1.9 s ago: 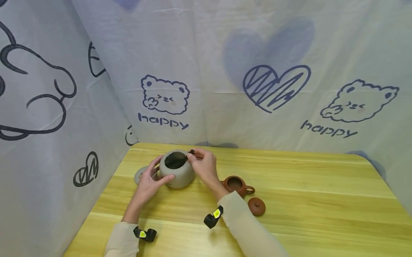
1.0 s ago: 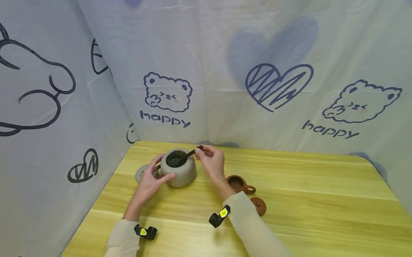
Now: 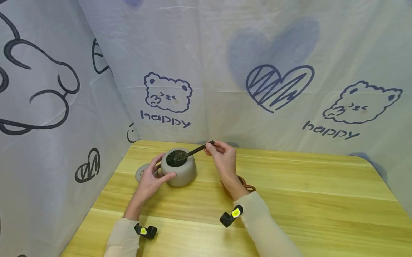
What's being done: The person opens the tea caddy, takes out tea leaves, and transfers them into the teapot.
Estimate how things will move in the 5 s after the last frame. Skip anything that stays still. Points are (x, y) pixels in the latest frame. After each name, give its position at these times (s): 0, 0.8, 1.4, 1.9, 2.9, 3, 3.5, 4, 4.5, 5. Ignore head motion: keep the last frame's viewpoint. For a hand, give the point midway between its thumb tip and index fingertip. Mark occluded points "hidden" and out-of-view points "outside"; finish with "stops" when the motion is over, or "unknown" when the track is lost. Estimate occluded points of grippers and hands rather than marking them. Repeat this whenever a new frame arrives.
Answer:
dark long-handled tea scoop: (195, 151) (215, 154) (231, 163) (244, 169) (250, 175) (250, 175) (249, 175) (248, 175) (250, 175) (247, 171)
right hand: (205, 143) (226, 145) (243, 154) (255, 159) (259, 165) (259, 165) (255, 167) (254, 167) (258, 165) (257, 162)

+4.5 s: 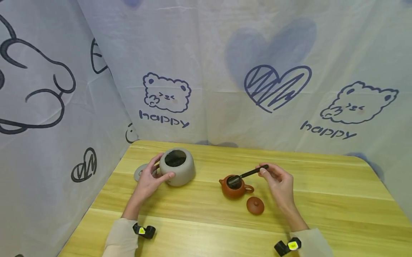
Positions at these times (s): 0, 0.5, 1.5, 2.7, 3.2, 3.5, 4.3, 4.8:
dark long-handled tea scoop: (248, 174) (245, 171) (211, 150) (184, 153) (185, 155) (187, 155) stops
right hand: (256, 165) (255, 161) (221, 144) (185, 150) (185, 153) (187, 152) (194, 147) (197, 144)

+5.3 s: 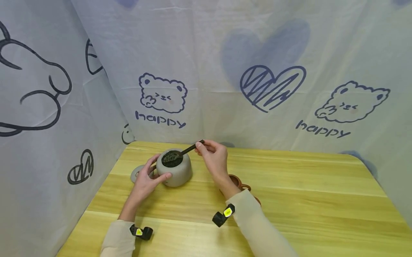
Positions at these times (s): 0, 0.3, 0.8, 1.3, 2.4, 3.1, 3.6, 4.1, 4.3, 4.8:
dark long-handled tea scoop: (187, 150) (191, 151) (201, 155) (217, 158) (245, 171) stops
right hand: (196, 143) (200, 143) (213, 146) (228, 150) (255, 162) (259, 165) (253, 166) (250, 168) (248, 169) (252, 166)

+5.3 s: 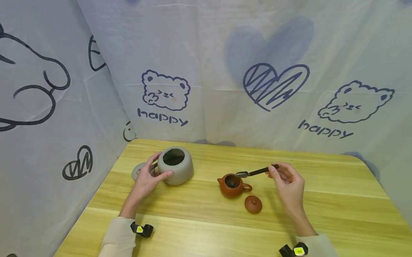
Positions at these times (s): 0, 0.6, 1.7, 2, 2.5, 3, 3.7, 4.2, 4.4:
dark long-handled tea scoop: (257, 172) (279, 178) (280, 196) (279, 197) (278, 191) (278, 191) (280, 184) stops
right hand: (266, 164) (285, 180) (280, 198) (276, 200) (274, 199) (276, 196) (268, 181) (260, 182) (257, 185)

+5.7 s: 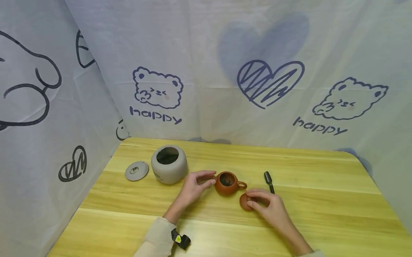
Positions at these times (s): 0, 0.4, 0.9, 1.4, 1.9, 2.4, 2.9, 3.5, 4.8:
red-brown clay teapot lid: (247, 201) (247, 202) (246, 202) (245, 200) (243, 189) (236, 183) (233, 181) (228, 180) (225, 180)
right hand: (243, 194) (243, 195) (242, 195) (241, 191) (240, 181) (234, 175) (229, 174) (225, 173) (224, 173)

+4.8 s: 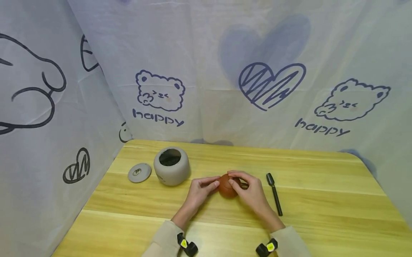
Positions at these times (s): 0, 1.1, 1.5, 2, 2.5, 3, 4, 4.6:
left hand: (218, 177) (202, 161) (182, 150) (155, 146) (142, 154) (138, 164) stops
right hand: (226, 175) (226, 158) (214, 151) (195, 151) (183, 157) (179, 161) stops

